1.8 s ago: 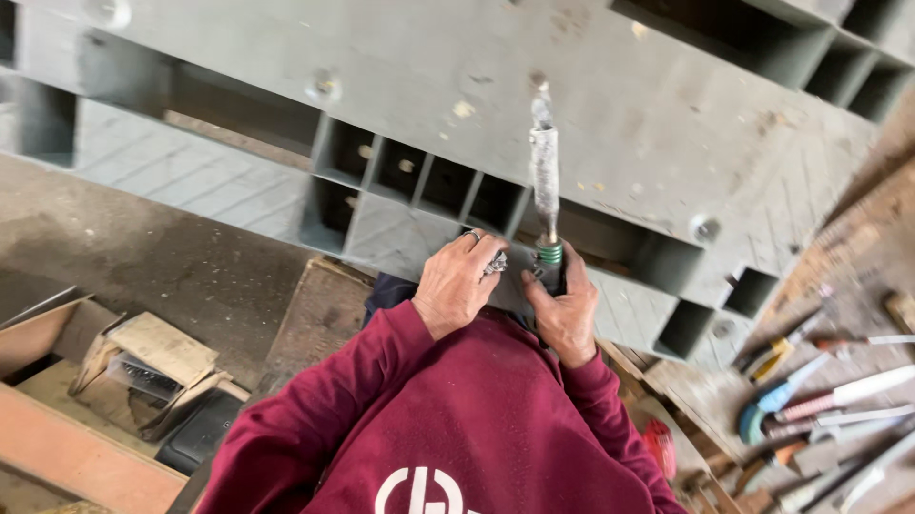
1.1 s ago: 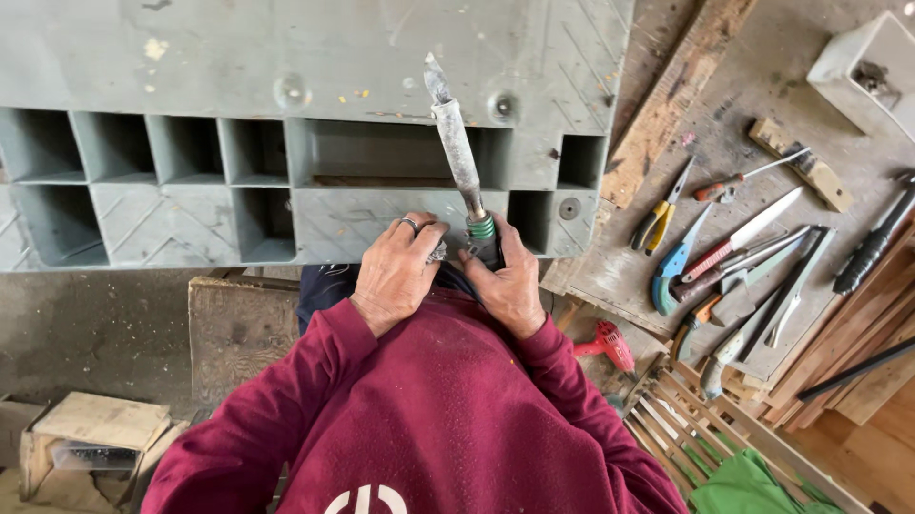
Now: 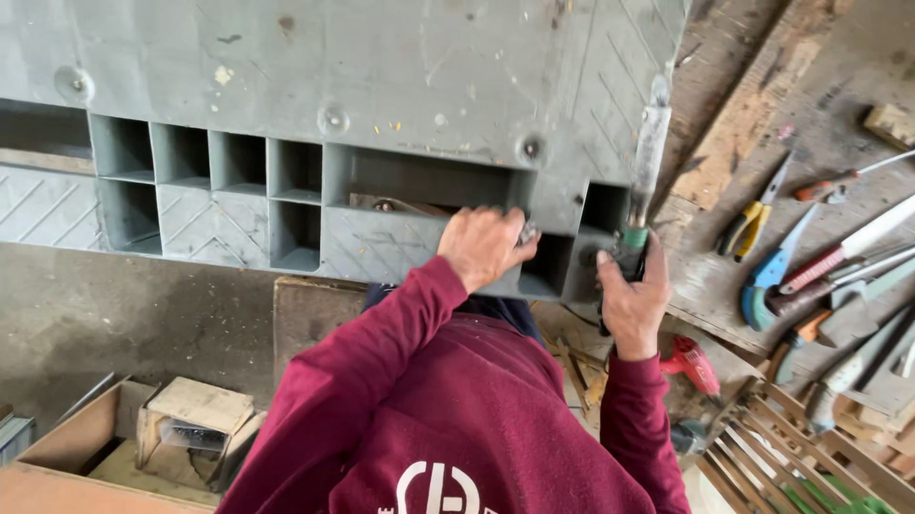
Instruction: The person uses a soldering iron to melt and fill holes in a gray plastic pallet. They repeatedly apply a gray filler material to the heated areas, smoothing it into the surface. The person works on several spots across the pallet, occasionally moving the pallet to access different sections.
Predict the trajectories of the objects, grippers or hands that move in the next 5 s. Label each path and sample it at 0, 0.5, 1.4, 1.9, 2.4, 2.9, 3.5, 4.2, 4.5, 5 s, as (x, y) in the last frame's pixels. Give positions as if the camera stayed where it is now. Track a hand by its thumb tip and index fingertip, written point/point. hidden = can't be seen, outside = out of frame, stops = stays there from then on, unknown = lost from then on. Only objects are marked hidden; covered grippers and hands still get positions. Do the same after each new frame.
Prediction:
gray plastic pallet: (329, 114) (263, 90) (259, 3) (352, 1) outside outside outside (310, 6) (289, 20) outside
soldering iron with green handle: (642, 200) (472, 249) (468, 191) (602, 173) (607, 158) (618, 143) (619, 148) (589, 189) (553, 178) (548, 150)
gray filler lump: (526, 233) (378, 305) (329, 218) (537, 118) (550, 90) (562, 88) (554, 89) (530, 121) (495, 157) (447, 153)
left hand: (538, 240)/(510, 232) (384, 315)/(364, 300) (357, 212)/(349, 197) (545, 124)/(547, 68) (563, 87)/(562, 50) (569, 83)/(576, 39) (563, 79)/(547, 71) (529, 133)/(525, 86) (490, 179)/(494, 128) (465, 138)/(458, 110)
right hand: (603, 255)/(629, 229) (449, 303)/(479, 272) (435, 252)/(464, 221) (577, 235)/(599, 204) (597, 219)/(610, 189) (606, 204)/(619, 171) (606, 204)/(621, 172) (563, 252)/(589, 220) (532, 243)/(557, 215) (521, 209)/(541, 186)

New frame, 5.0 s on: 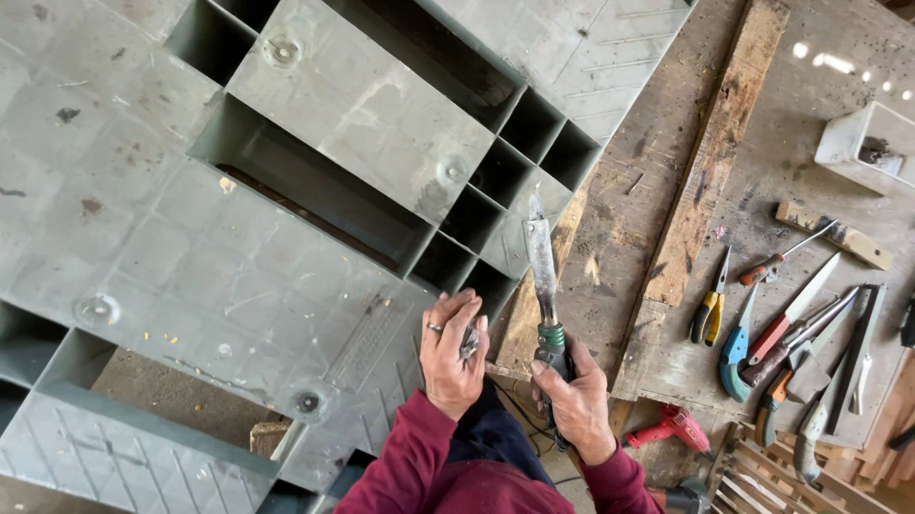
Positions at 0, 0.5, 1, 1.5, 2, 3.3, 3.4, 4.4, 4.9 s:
soldering iron with green handle: (546, 300) (592, 303) (751, 305) (803, 293) (813, 282) (797, 253) (796, 255) hidden hidden
gray filler lump: (469, 341) (496, 344) (675, 320) (757, 267) (728, 276) hidden hidden hidden hidden
orange-handled screwdriver: (781, 257) (781, 257) (781, 257) (794, 254) (738, 320) (738, 320) (738, 320) hidden hidden
left hand: (481, 321)/(474, 301) (524, 328)/(515, 310) (684, 315)/(678, 293) (768, 282)/(752, 264) (750, 288)/(723, 285) (812, 225)/(816, 212) (808, 227)/(813, 212) (504, 355)/(500, 335) (344, 416)/(331, 407)
right hand: (535, 365)/(545, 332) (572, 362)/(588, 331) (722, 343)/(744, 328) (773, 313)/(789, 308) (791, 304)/(809, 295) (776, 279)/(794, 274) (780, 278)/(797, 274) (543, 372)/(528, 346) (397, 434)/(369, 419)

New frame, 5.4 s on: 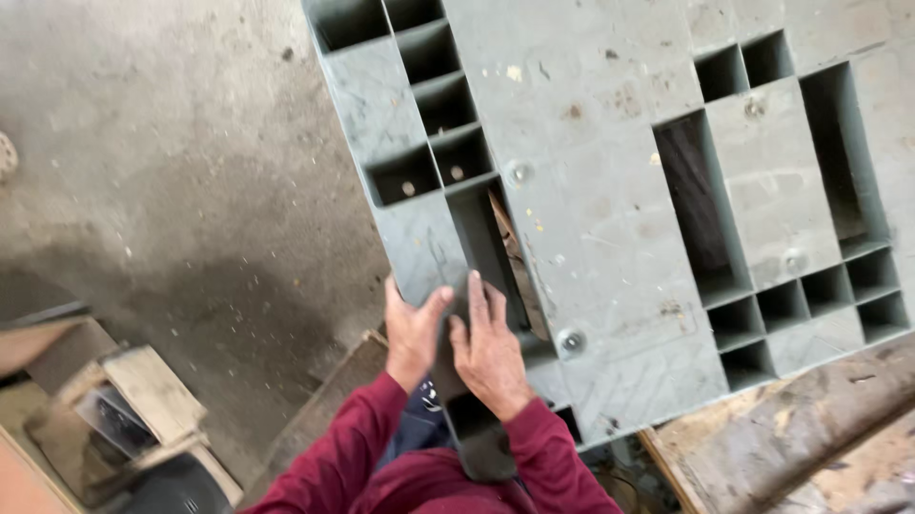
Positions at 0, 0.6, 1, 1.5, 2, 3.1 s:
gray plastic pallet: (643, 200) (662, 149) (655, 151) (565, 116) (523, 73) (543, 129)
left hand: (449, 288)/(413, 263) (443, 284)/(410, 264) (433, 277)/(410, 261) (369, 103)/(317, 82) (357, 92)/(311, 76) (282, 41)/(316, 58)
right hand: (453, 321)/(476, 272) (452, 310)/(476, 267) (445, 313)/(476, 261) (415, 218)/(451, 196) (426, 190)/(440, 194) (427, 176)/(436, 186)

